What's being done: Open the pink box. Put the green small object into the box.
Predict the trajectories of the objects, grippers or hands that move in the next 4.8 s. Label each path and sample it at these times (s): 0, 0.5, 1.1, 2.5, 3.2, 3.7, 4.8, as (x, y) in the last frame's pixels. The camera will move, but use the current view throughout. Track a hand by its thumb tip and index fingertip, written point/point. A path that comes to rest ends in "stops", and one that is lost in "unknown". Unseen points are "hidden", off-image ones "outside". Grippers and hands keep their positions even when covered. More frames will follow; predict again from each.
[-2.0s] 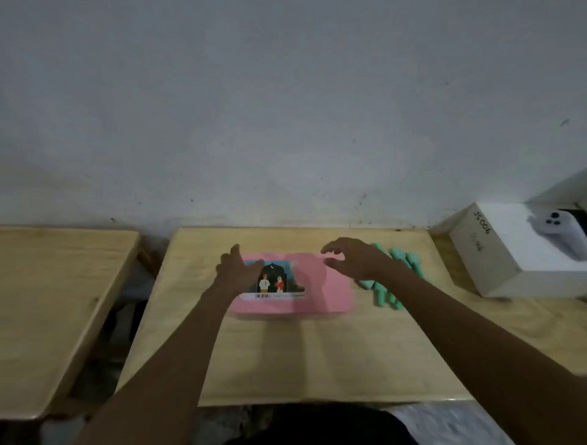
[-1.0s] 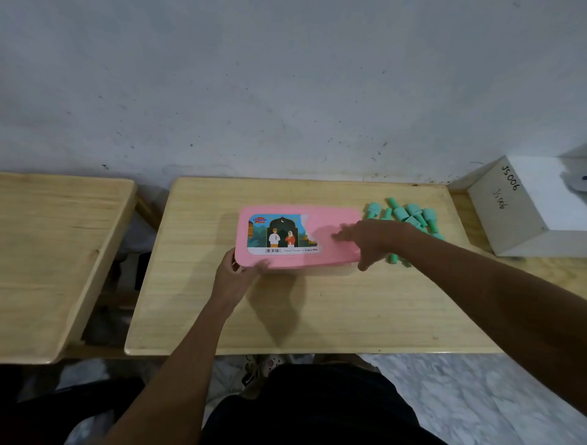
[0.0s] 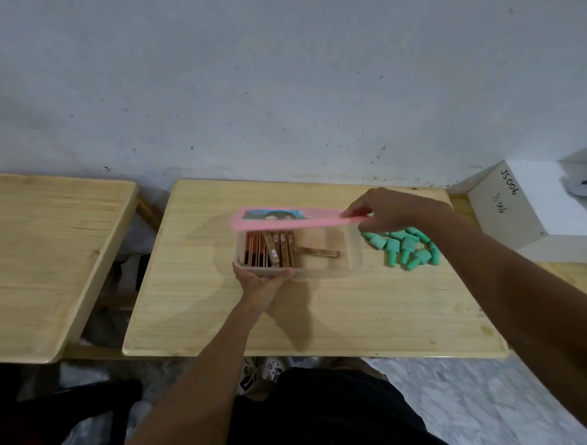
pink box lid with picture label: (298, 218) (260, 209) (178, 244) (201, 262) stops
clear plastic box: (298, 251) (285, 254) (298, 244) (300, 240) (296, 243) stops
small green bottle: (374, 239) (374, 239) (374, 239) (374, 239) (374, 239) hidden (365, 201)
small green bottle: (435, 253) (435, 253) (435, 253) (435, 253) (435, 253) (433, 249) (399, 220)
left hand: (292, 273)/(246, 254) (225, 205)/(242, 229) (163, 241)/(157, 222) (281, 232)/(278, 222) (304, 240)/(286, 231) (377, 237)/(378, 223) (366, 193)/(357, 199)
right hand: (360, 224)/(339, 216) (288, 226)/(275, 214) (273, 279)/(271, 260) (372, 245)/(370, 238) (372, 247)/(365, 242) (443, 254)/(445, 248) (417, 208)/(412, 219)

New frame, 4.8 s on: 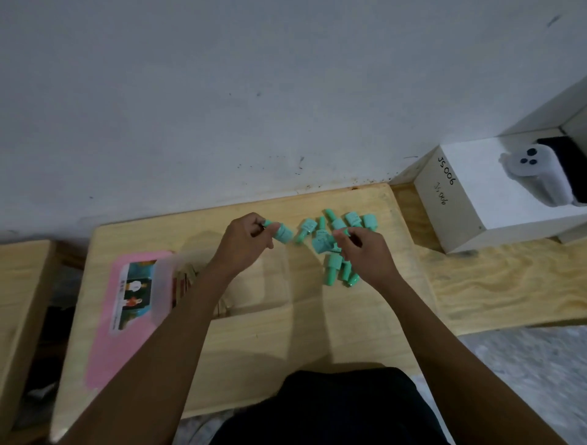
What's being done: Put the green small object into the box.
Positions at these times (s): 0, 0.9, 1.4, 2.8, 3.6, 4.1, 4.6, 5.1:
small green bottle: (279, 231) (252, 251) (256, 251) stops
small green bottle: (324, 242) (273, 253) (270, 253) (274, 250) stops
small green bottle: hidden hidden hidden hidden (276, 246) (250, 258) (257, 258) hidden
small green bottle: (353, 278) (353, 278) (353, 278) (366, 273) (307, 249) (271, 258) (272, 259) hidden
left hand: (276, 224)/(270, 231) (256, 253)/(253, 253) (257, 251)/(255, 249) (347, 267)/(339, 260) (275, 245)/(276, 238) (251, 263)/(254, 256) (257, 264)/(261, 254) (296, 250)/(294, 241)
right hand: (336, 230)/(336, 239) (276, 256)/(281, 251) (274, 253)/(277, 243) (366, 276)/(368, 269) (318, 240)/(317, 230) (284, 266)/(284, 264) (283, 263)/(280, 256) (329, 275)/(338, 275)

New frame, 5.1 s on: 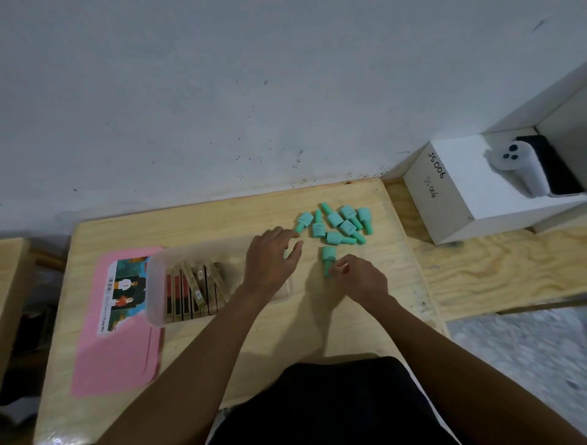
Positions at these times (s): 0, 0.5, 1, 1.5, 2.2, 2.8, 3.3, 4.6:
small green bottle: (304, 221) (306, 219) (308, 222) (267, 230) (260, 264) (261, 262) hidden hidden
small green bottle: (328, 258) (332, 252) (343, 237) (303, 241) (275, 262) (274, 263) hidden hidden
small green bottle: (318, 226) (318, 226) (318, 226) (318, 226) (318, 226) (318, 226) (318, 226) (251, 252)
small green bottle: (338, 239) (338, 239) (338, 239) (338, 239) (338, 239) (338, 239) (338, 239) (277, 265)
left hand: (299, 242)/(296, 233) (303, 232)/(297, 228) (304, 217)/(302, 215) (263, 226)/(265, 221) (259, 268)/(262, 264) (261, 261)/(264, 254) (321, 229)/(318, 223) (254, 242)/(244, 241)
right hand: (329, 267)/(337, 267) (339, 256)/(342, 260) (353, 227)/(352, 231) (313, 225)/(314, 240) (276, 263)/(284, 255) (278, 263)/(282, 254) (361, 250)/(361, 241) (277, 254)/(284, 259)

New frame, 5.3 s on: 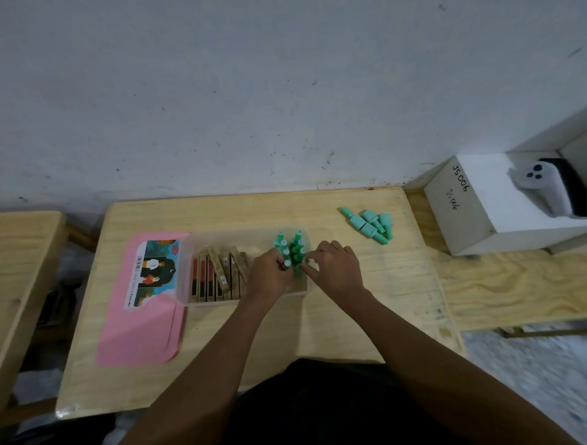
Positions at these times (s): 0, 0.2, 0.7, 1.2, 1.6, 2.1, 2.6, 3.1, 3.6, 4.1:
small green bottle: (353, 218) (353, 218) (353, 218) (354, 221) (353, 219) (318, 216) (272, 260) (283, 270) hidden hidden
small green bottle: (372, 232) (372, 232) (372, 232) (374, 232) (387, 231) (335, 245) (299, 272) (299, 270) hidden hidden
left hand: (291, 268)/(286, 269) (289, 266)/(285, 267) (329, 238)/(319, 237) (344, 220)/(348, 205) (349, 215)/(342, 213) (315, 209)/(307, 216) (280, 258)/(274, 260) (287, 273)/(283, 269) (344, 239)/(334, 238) (372, 224)/(379, 213)
right hand: (303, 265)/(309, 259) (303, 262)/(308, 256) (383, 244)/(387, 239) (384, 241)/(383, 240) (396, 231)/(396, 227) (350, 238)/(345, 230) (313, 282)/(311, 280) (308, 276)/(306, 270) (393, 242)/(395, 237) (393, 232)/(396, 229)

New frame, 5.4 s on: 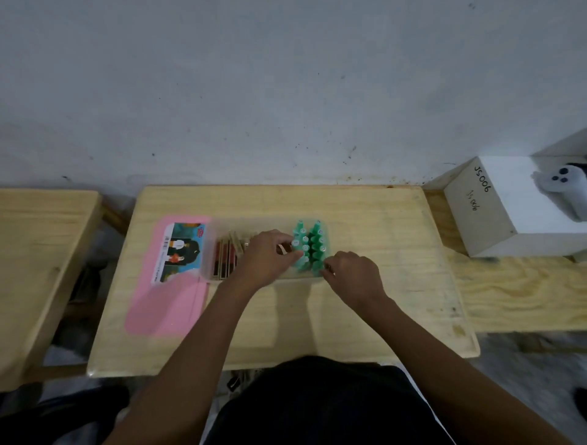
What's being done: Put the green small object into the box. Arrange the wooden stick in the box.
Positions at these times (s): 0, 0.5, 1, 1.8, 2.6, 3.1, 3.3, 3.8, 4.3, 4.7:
small green bottle: (298, 252) (304, 268) (306, 267) (309, 274) stops
wooden stick: (252, 249) (252, 249) (252, 249) (252, 249) (252, 249) (252, 249) (252, 249) (245, 248) (239, 247) (244, 247)
wooden stick: (238, 248) (238, 248) (238, 248) (238, 248) (223, 258) (224, 252) (230, 255) (213, 251) (215, 257) (215, 257)
left hand: (303, 251)/(297, 244) (306, 273)/(305, 282) (310, 270)/(304, 266) (201, 253)/(204, 264) (200, 253)/(202, 268) (201, 250)/(204, 265) (200, 252)/(205, 265) (202, 248)/(207, 260) (200, 252)/(202, 266) (201, 252)/(206, 262)
right hand: (322, 265)/(329, 270) (319, 264)/(328, 263) (324, 264)/(326, 262) (245, 246)/(254, 241) (226, 254)/(225, 254) (226, 244)/(221, 258) (232, 250)/(241, 240) (214, 249)/(220, 245) (239, 262)/(247, 250) (251, 250)/(241, 259)

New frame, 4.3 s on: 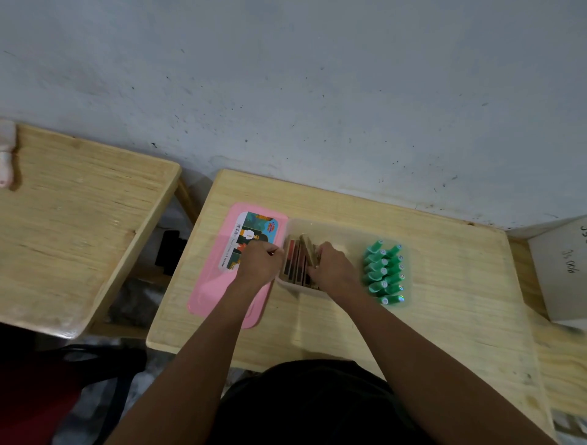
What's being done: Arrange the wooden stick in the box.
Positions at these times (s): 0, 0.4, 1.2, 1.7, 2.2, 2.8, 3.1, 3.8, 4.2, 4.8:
wooden stick: (309, 251) (320, 254) (309, 255) (294, 258) (297, 262) stops
wooden stick: hidden hidden hidden hidden (330, 263) (334, 264) (336, 258) (302, 260) stops
wooden stick: hidden hidden hidden hidden (322, 266) (322, 266) (322, 266) (321, 264) (320, 263) (336, 256)
right hand: (309, 268)/(318, 257) (327, 260)/(315, 266) (299, 243)/(316, 259) (294, 249)/(296, 263) (329, 267)/(333, 273) (332, 261)/(330, 276) (329, 255)/(328, 259) (302, 250)/(306, 264) (318, 263)/(323, 267) (341, 257)/(328, 254)

